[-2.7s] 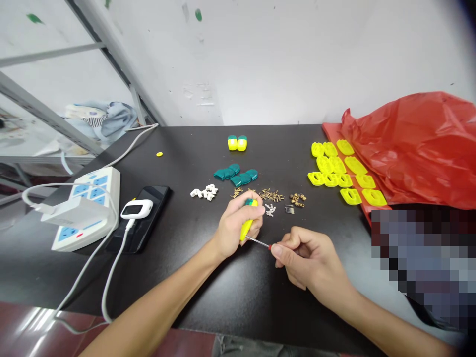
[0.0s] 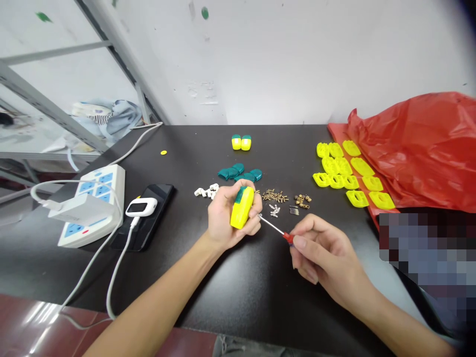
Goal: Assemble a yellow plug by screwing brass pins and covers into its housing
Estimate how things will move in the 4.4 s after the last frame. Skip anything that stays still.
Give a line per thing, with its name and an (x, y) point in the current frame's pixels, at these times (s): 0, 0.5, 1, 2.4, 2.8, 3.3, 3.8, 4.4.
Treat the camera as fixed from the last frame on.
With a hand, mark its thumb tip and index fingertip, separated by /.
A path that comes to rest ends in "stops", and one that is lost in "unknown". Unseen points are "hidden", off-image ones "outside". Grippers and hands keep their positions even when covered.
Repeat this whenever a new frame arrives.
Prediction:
yellow and green plug: (242, 207) (257, 211) (254, 209) (257, 212) (256, 212) (259, 213) (274, 232) (282, 240)
screwdriver with purple and red handle: (292, 241) (299, 228) (294, 231) (295, 232) (294, 232) (309, 228) (315, 240) (324, 262)
left hand: (244, 184)/(254, 193) (272, 201)/(265, 200) (259, 182)/(266, 195) (288, 224)/(274, 202) (283, 216)/(268, 205) (273, 191)/(279, 197) (286, 203)/(297, 223) (295, 211)/(304, 237)
right hand: (293, 236)/(296, 240) (298, 222)/(302, 228) (293, 228)/(298, 233) (294, 237)/(298, 235) (293, 236)/(297, 237) (308, 239)/(312, 228) unknown

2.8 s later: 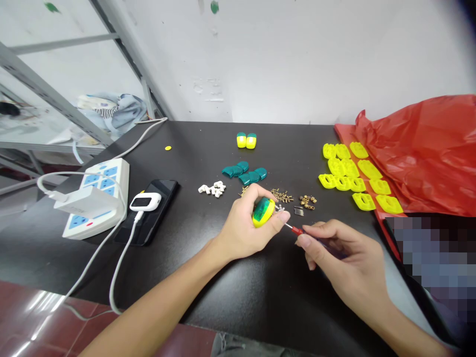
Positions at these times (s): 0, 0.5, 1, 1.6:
yellow and green plug: (263, 211) (266, 212) (280, 232) (287, 241)
screwdriver with purple and red handle: (301, 233) (319, 230) (325, 242) (337, 265)
left hand: (290, 217)/(275, 204) (281, 191)/(285, 197) (294, 203)/(304, 224) (303, 212)/(310, 239)
right hand: (300, 237)/(304, 238) (316, 240)/(321, 229) unknown

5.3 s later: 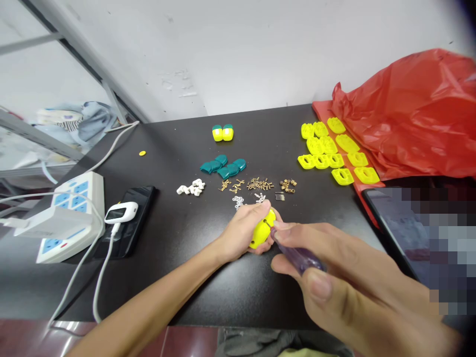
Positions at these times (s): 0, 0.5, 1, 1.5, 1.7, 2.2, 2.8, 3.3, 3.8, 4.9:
yellow and green plug: (263, 228) (259, 221) (235, 199) (238, 197) stops
screwdriver with purple and red handle: (292, 250) (294, 236) (268, 222) (271, 220) (276, 219) (275, 220) (274, 220) (276, 222) (274, 225) (278, 220)
left hand: (274, 196)/(280, 225) (266, 191)/(270, 212) (246, 189)/(248, 198) (249, 189)/(247, 193) (249, 186)/(248, 191) (249, 186)/(248, 193) (250, 192)/(248, 197) (248, 191)/(247, 192) (251, 192)/(250, 199) (251, 190)/(251, 192)
right hand: (312, 272)/(279, 245) (284, 247)/(284, 244) (268, 229)/(266, 233) (266, 216)/(281, 230) (270, 209)/(288, 220) (270, 223)/(279, 230) (270, 211)/(293, 224) (270, 218)/(291, 220) (271, 225)/(276, 241) (274, 212)/(297, 220)

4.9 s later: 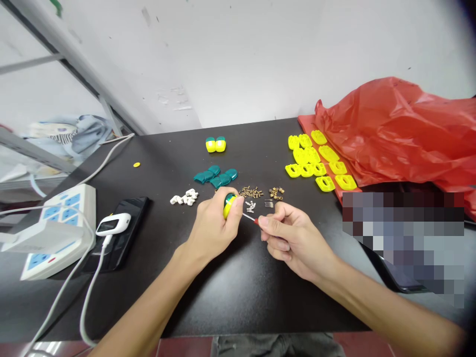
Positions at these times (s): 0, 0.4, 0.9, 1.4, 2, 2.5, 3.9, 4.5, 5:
yellow and green plug: (229, 205) (227, 206) (223, 210) (222, 212) (221, 196) (226, 192) (231, 142) stops
screwdriver with purple and red handle: (263, 226) (262, 225) (260, 227) (259, 228) (258, 226) (249, 246) (245, 242) stops
left hand: (240, 199)/(240, 200) (239, 199)/(240, 202) (240, 208)/(229, 196) (240, 211)/(231, 200) (222, 188)/(230, 180) (227, 188)/(233, 178) (245, 144)/(236, 134) (240, 144)/(233, 135) (275, 154)/(274, 146)
right hand: (258, 218)/(281, 225) (257, 218)/(279, 224) (256, 221)/(272, 226) (252, 223)/(272, 231) (252, 224)/(264, 232) (249, 249)/(248, 254) (247, 248)/(246, 250) stops

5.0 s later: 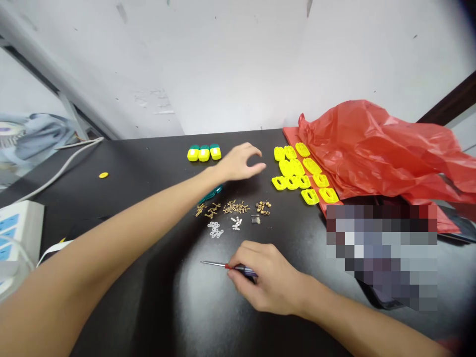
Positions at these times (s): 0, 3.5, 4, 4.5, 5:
screwdriver with purple and red handle: (231, 267) hidden hidden (322, 209) (271, 208)
left hand: (262, 167)/(261, 158) (199, 226)/(211, 223) (217, 244)/(222, 234) (220, 239)/(223, 239) (223, 237)/(226, 245)

